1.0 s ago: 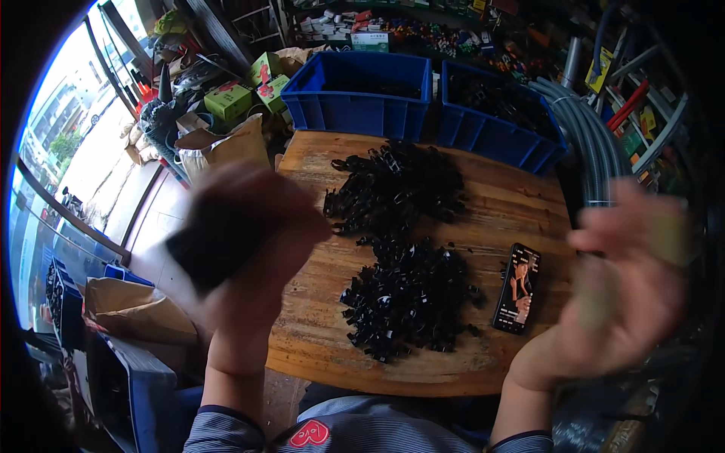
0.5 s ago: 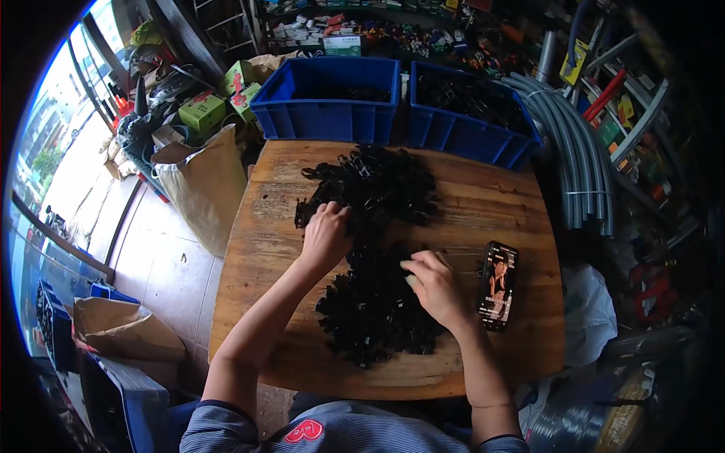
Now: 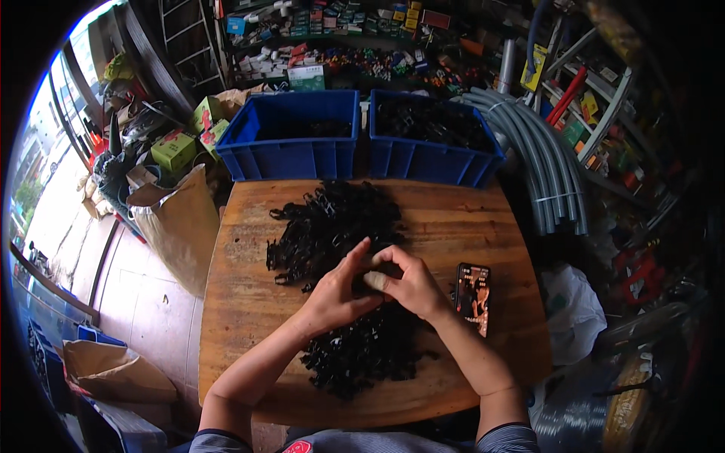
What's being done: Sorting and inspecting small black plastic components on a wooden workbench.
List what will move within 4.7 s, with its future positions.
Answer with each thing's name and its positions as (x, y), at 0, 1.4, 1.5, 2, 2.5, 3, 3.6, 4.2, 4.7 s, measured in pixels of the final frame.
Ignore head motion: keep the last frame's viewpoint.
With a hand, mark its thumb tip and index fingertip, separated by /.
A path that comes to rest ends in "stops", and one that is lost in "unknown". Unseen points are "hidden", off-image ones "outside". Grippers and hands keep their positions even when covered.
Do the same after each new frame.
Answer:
left hand: (378, 295)/(367, 235) (308, 264)/(305, 256) (303, 261)/(300, 252) (269, 163)/(260, 144) (294, 159)/(284, 142) (307, 213)/(308, 209) (327, 273)/(325, 262) (331, 265)/(324, 253) (340, 296)/(339, 281)
right hand: (370, 273)/(374, 255) (412, 152)/(415, 146) (413, 154)/(416, 148) (427, 265)/(426, 246) (406, 324)/(405, 310) (385, 338)/(377, 323) (375, 332)/(373, 319) (371, 335)/(370, 323) (358, 303)/(357, 294)

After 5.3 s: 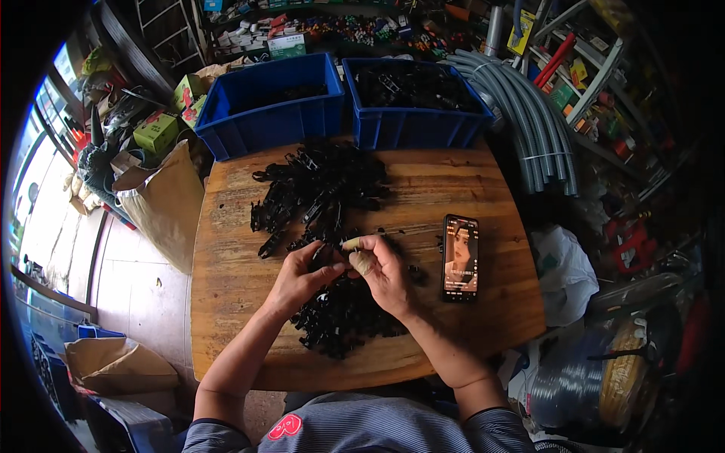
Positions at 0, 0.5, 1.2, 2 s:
left hand: (341, 269)/(338, 263) (339, 267)/(334, 263) (341, 262)/(324, 264) (347, 273)/(325, 274)

